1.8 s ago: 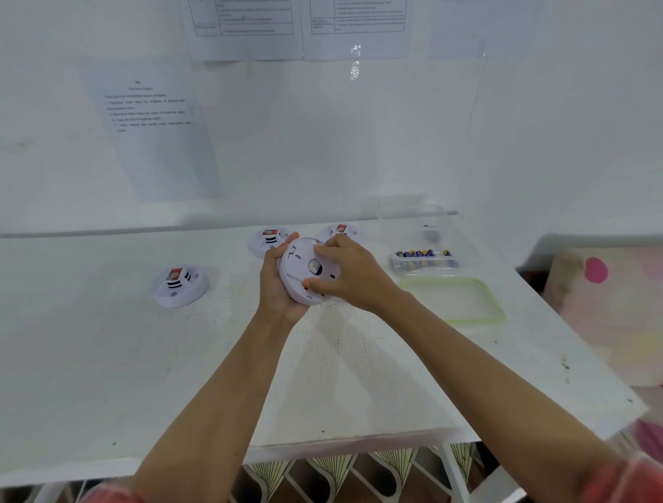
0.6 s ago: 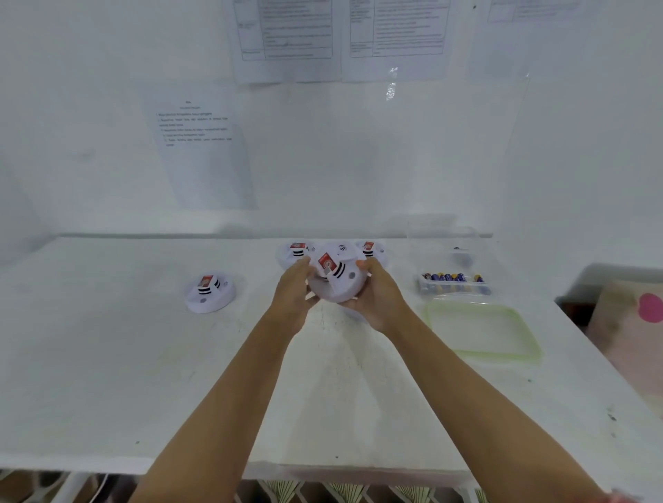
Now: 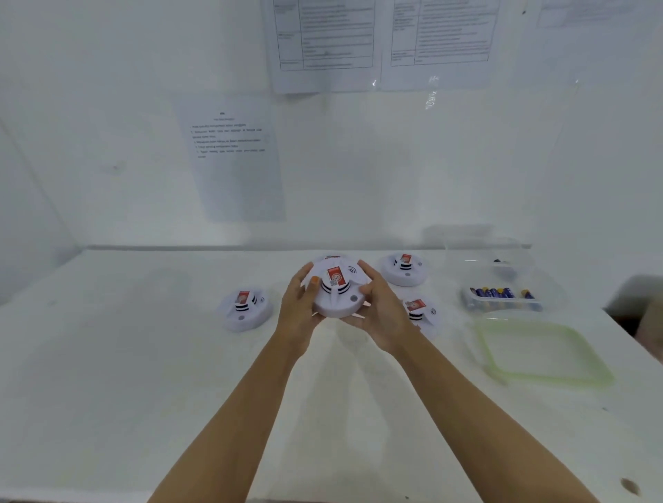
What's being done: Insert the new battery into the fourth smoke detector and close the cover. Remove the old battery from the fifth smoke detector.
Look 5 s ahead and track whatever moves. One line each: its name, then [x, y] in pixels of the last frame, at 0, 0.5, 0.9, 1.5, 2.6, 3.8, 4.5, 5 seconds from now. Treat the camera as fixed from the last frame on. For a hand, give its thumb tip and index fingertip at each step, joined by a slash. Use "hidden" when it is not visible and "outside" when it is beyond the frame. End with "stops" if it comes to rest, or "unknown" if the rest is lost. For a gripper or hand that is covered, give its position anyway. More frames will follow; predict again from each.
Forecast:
white round smoke detector: [337, 285] [325, 301] [335, 303] [334, 306] [334, 306] [330, 313] stops
white round smoke detector: [246, 308] [246, 308] [246, 308] [246, 308] [246, 308] [246, 308] [249, 307] [274, 275]
left hand: [318, 275]/[318, 262] [313, 297]/[318, 282] [321, 297]/[320, 282] [319, 302]/[317, 285] [320, 299]/[318, 283] [296, 292]/[297, 285] [237, 293]/[239, 293] [278, 264]/[266, 271]
right hand: [357, 289]/[350, 263] [334, 312]/[340, 284] [340, 315]/[350, 289] [340, 317]/[350, 291] [339, 316]/[349, 291] [331, 287]/[340, 273] [260, 294]/[249, 295] [287, 266]/[277, 264]

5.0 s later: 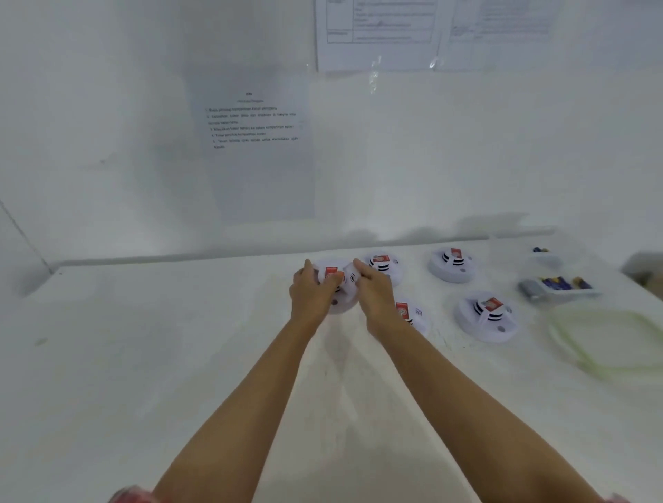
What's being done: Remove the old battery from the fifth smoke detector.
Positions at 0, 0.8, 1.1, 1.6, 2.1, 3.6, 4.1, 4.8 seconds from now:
white round smoke detector: [338, 285] [555, 236] [562, 228] [551, 241] [563, 246] [574, 251] [561, 239] [553, 247]
white detector back cover: hidden [587, 234] [601, 221] [583, 235] [601, 241] [622, 246] [600, 235] [588, 241]
left hand: [343, 272]/[324, 281] [565, 227]/[547, 230] [540, 219]/[557, 219] [530, 221]/[549, 227] [540, 225]/[558, 232] [548, 229]/[565, 239] [538, 219]/[561, 226] [531, 225]/[552, 235]
right hand: [357, 274]/[342, 273] [583, 231]/[567, 211] [570, 229]/[562, 208] [543, 247]/[549, 236] [557, 256]/[569, 245] [577, 263]/[575, 246] [558, 250]/[553, 221] [545, 258]/[555, 240]

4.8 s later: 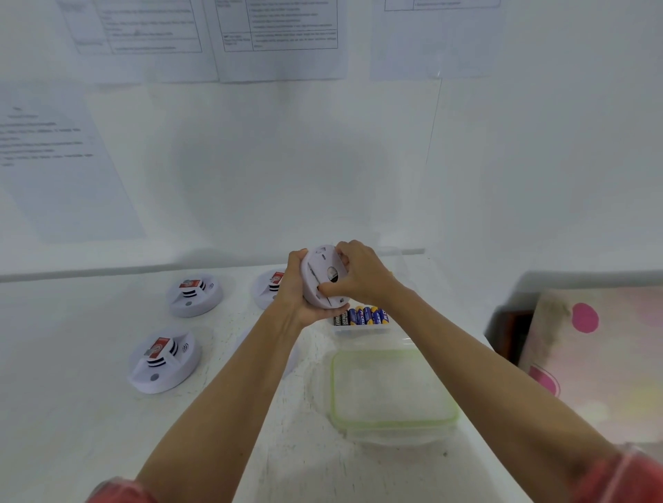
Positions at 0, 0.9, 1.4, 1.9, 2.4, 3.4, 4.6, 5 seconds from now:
white round smoke detector: [324, 277] [288, 284] [217, 341] [202, 373] [267, 317] [348, 265] [345, 258] [341, 259]
white detector back cover: [329, 275] [312, 280] [257, 378] [271, 417] [293, 438] stops
black AA battery: hidden [185, 393] [185, 393] [185, 393] [257, 343] [363, 265] [361, 264] [379, 271]
left hand: [314, 252]/[340, 262] [276, 258]/[311, 267] [200, 311]/[240, 321] [179, 345]/[216, 348] [250, 291]/[286, 300] [332, 244]/[360, 251] [333, 238]/[358, 245] [326, 240]/[350, 244]
right hand: [319, 289]/[337, 268] [303, 301]/[302, 258] [255, 417]/[235, 361] [262, 459]/[255, 401] [233, 348]/[264, 355] [344, 281]/[365, 271] [363, 265]/[351, 264] [376, 284]/[373, 272]

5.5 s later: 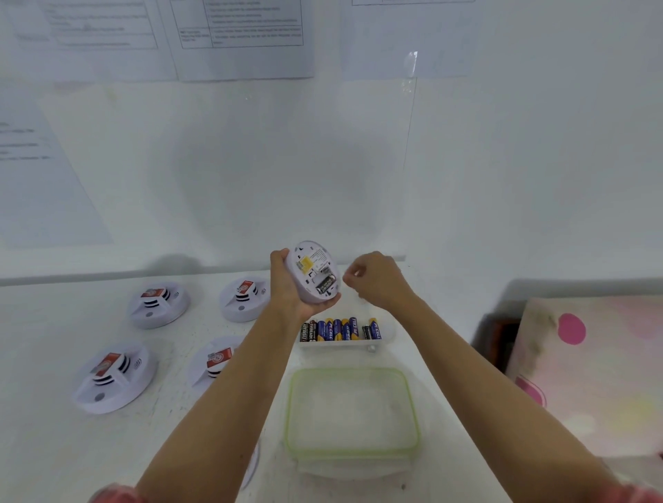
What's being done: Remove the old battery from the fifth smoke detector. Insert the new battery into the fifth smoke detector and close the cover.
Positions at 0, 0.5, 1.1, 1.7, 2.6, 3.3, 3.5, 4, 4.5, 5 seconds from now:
white round smoke detector: [313, 272] [309, 274] [309, 283] [308, 278] [315, 277] [315, 271] [319, 270] [302, 262] [304, 250] [307, 251]
black AA battery: [325, 284] [324, 283] [324, 288] [321, 286] [326, 286] [326, 285] [330, 285] [361, 331] stops
blue and yellow AA battery: hidden hidden hidden hidden hidden hidden hidden [358, 283] [358, 283] [346, 270]
left hand: [295, 251]/[323, 257] [293, 253]/[322, 257] [294, 260]/[322, 268] [293, 256]/[324, 262] [301, 255]/[328, 262] [299, 250]/[324, 256] [303, 248]/[327, 254] [283, 244]/[307, 246] [284, 234]/[311, 233] [288, 236]/[314, 235]
right hand: [343, 277]/[346, 279] [319, 296]/[333, 302] [314, 305]/[336, 303] [316, 300]/[321, 287] [316, 296]/[332, 295] [319, 279]/[340, 282] [326, 276]/[342, 273] [362, 323]/[362, 314] [360, 266]/[356, 269] [352, 277]/[351, 268]

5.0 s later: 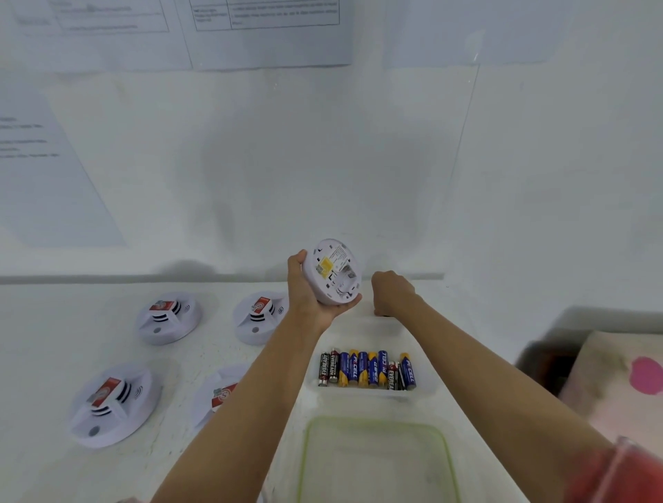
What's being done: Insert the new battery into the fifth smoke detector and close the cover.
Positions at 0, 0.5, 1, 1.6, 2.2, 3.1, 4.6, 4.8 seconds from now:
white round smoke detector: [331, 271] [328, 270] [326, 270] [313, 283] [306, 283] [309, 280] [319, 266] [320, 266]
blue and yellow AA battery: [377, 299] [364, 283] [348, 265] [327, 290] [321, 290] [322, 294] [327, 274] [327, 274]
left hand: [311, 253]/[341, 252] [305, 254]/[335, 252] [299, 254]/[335, 249] [288, 265]/[326, 259] [281, 265]/[320, 260] [284, 260]/[323, 256] [293, 249]/[324, 243] [296, 250]/[326, 244]
right hand: [381, 300]/[380, 288] [374, 304]/[380, 293] [356, 248]/[360, 254] [328, 283]/[332, 278] [319, 306]/[327, 276] [333, 296]/[317, 290] [399, 293]/[392, 289] [389, 293]/[385, 292]

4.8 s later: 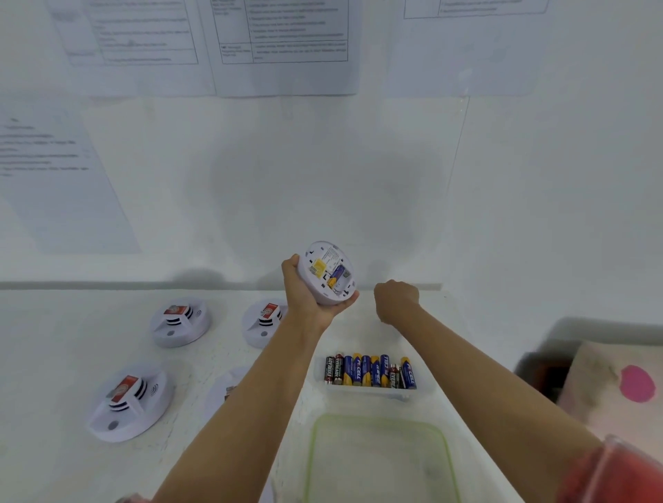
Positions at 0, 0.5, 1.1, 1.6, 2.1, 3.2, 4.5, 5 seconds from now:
white round smoke detector: [326, 273] [326, 274] [325, 271] [322, 280] [317, 283] [286, 294] [103, 463] [114, 453]
white detector back cover: [268, 493] [268, 493] [268, 493] [268, 493] [268, 493] [268, 493] [202, 437] [172, 410]
blue and yellow AA battery: hidden hidden [383, 280] [362, 262] [338, 293] [303, 310] outside hidden
left hand: [304, 257]/[332, 252] [304, 259]/[331, 254] [301, 256]/[333, 250] [298, 264]/[333, 258] [294, 266]/[331, 261] [258, 279]/[300, 270] [69, 428]/[132, 426] [79, 418]/[141, 411]
right hand: [390, 300]/[385, 299] [388, 306]/[386, 304] [380, 275]/[383, 270] [363, 255]/[368, 247] [339, 279]/[348, 277] [312, 286]/[308, 271] outside/[102, 448] [48, 502]/[97, 423]

